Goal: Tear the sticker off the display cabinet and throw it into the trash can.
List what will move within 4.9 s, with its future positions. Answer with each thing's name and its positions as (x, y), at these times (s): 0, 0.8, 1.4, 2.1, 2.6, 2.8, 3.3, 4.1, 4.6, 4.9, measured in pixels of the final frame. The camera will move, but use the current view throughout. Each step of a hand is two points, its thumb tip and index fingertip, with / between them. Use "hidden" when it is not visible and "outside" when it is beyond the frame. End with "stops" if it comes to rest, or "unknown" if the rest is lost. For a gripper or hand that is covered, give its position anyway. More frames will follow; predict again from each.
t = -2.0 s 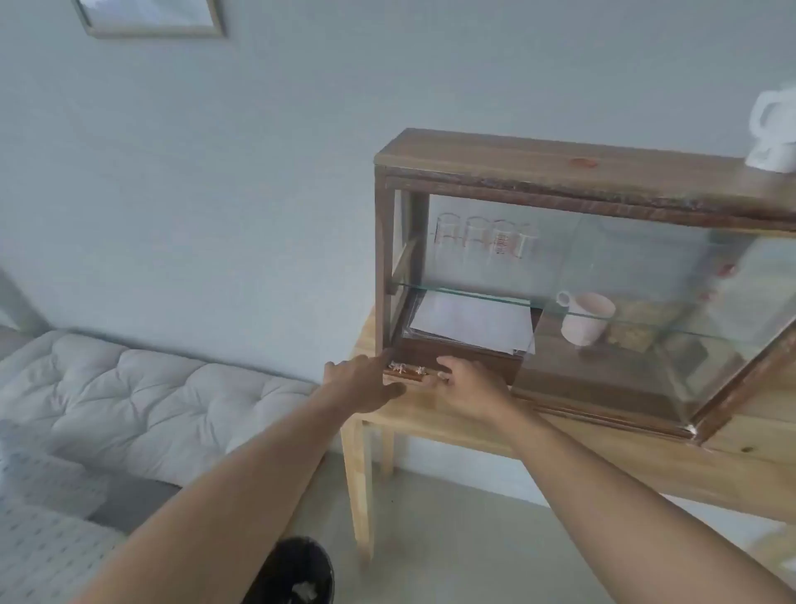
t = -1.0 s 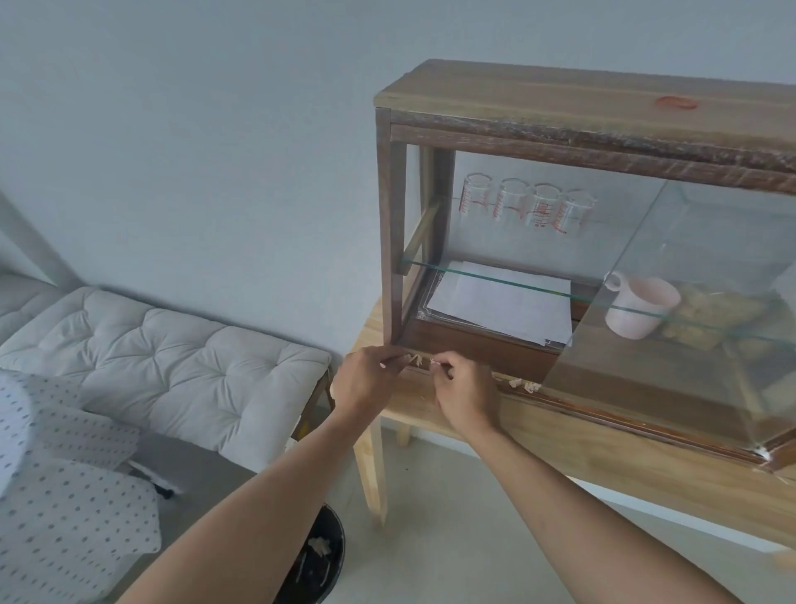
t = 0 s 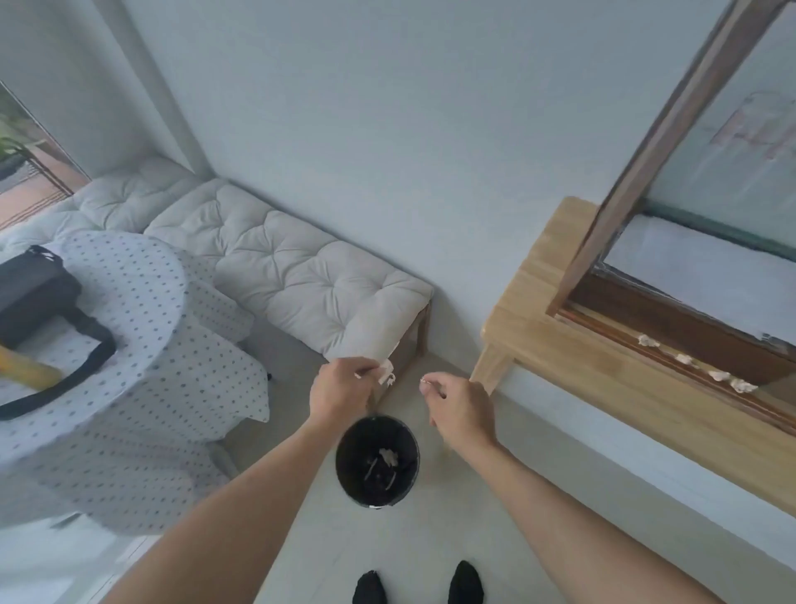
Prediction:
small crumpled sticker scrap: (366, 372) (351, 437) hidden hidden hidden hidden hidden hidden hidden hidden
small crumpled sticker scrap: (425, 384) (381, 431) hidden hidden hidden hidden hidden hidden hidden hidden
small crumpled sticker scrap: (648, 340) (648, 340) (648, 340) (648, 340) (646, 341) (646, 341) (644, 342) (521, 324) (401, 332) (353, 367)
small crumpled sticker scrap: (684, 359) (684, 359) (684, 359) (684, 359) (684, 359) (684, 359) (698, 363) (602, 354) (453, 346) (395, 372)
left hand: (381, 369)/(384, 369) (342, 439)/(345, 426) (356, 396)/(344, 371) (525, 305)/(512, 259) (653, 353)/(649, 304) (663, 355)/(662, 309) (647, 337)/(637, 334) (535, 325)/(534, 321) (411, 330)/(415, 329) (363, 366)/(367, 363)
right hand: (425, 381)/(421, 379) (382, 427)/(384, 423) (402, 390)/(411, 374) (584, 332)/(597, 313) (705, 361)/(717, 345) (690, 367)/(694, 351) (688, 362)/(683, 360) (594, 351)/(595, 360) (454, 345)/(454, 352) (396, 371)/(400, 378)

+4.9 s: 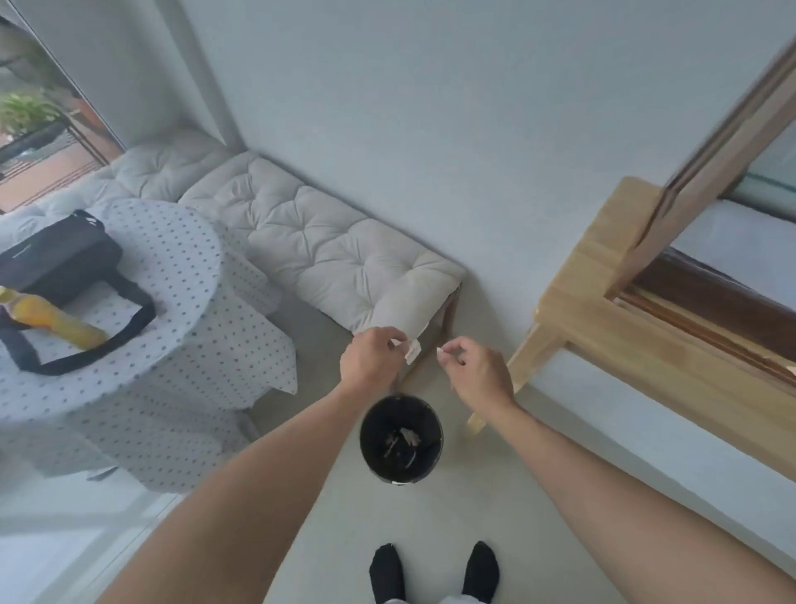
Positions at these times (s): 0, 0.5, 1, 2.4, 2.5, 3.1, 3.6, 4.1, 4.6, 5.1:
small crumpled sticker scrap: (396, 342) (383, 390) hidden hidden hidden hidden hidden hidden hidden hidden
small crumpled sticker scrap: (440, 350) (409, 397) hidden hidden hidden hidden hidden hidden hidden hidden
small crumpled sticker scrap: outside outside outside outside outside (780, 358) (688, 316) (514, 295) (399, 344) (388, 395)
small crumpled sticker scrap: outside outside outside outside outside outside (770, 359) (586, 319) (445, 356) (408, 403)
left hand: (406, 342)/(410, 340) (382, 390)/(385, 387) (377, 377)/(375, 362) (766, 358)/(770, 351) (789, 366)/outside (786, 359)/(791, 358) (699, 321)/(693, 318) (527, 297)/(526, 294) (410, 347)/(413, 345) (387, 395)/(388, 386)
right hand: (440, 349)/(443, 356) (410, 398)/(413, 400) (433, 387)/(436, 378) outside outside outside (771, 359)/(765, 359) (585, 316)/(581, 319) (448, 353)/(449, 358) (409, 400)/(413, 396)

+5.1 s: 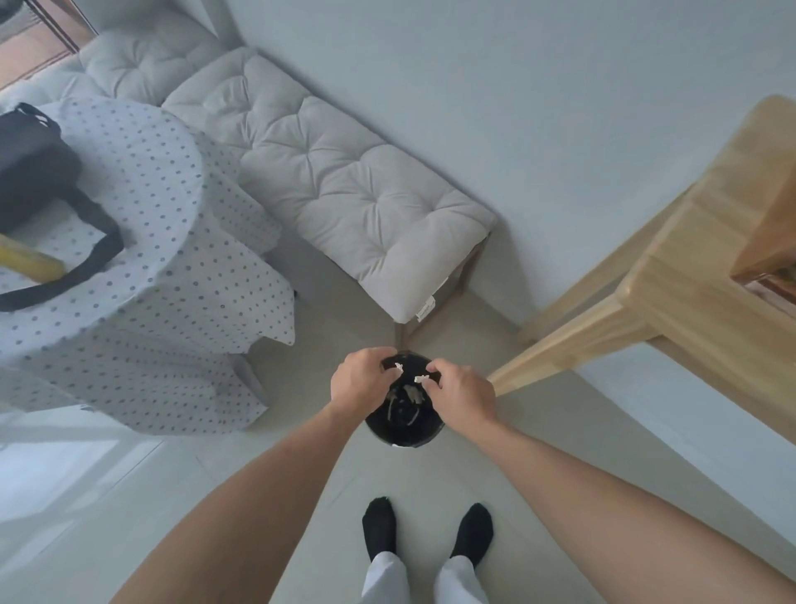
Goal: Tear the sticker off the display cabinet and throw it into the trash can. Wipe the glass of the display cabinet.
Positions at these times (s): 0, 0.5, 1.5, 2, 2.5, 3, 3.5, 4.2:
left hand: (397, 367)/(399, 356) (413, 325)/(402, 303) outside outside outside outside outside outside
right hand: (423, 376)/(428, 369) (482, 342)/(487, 326) outside unknown

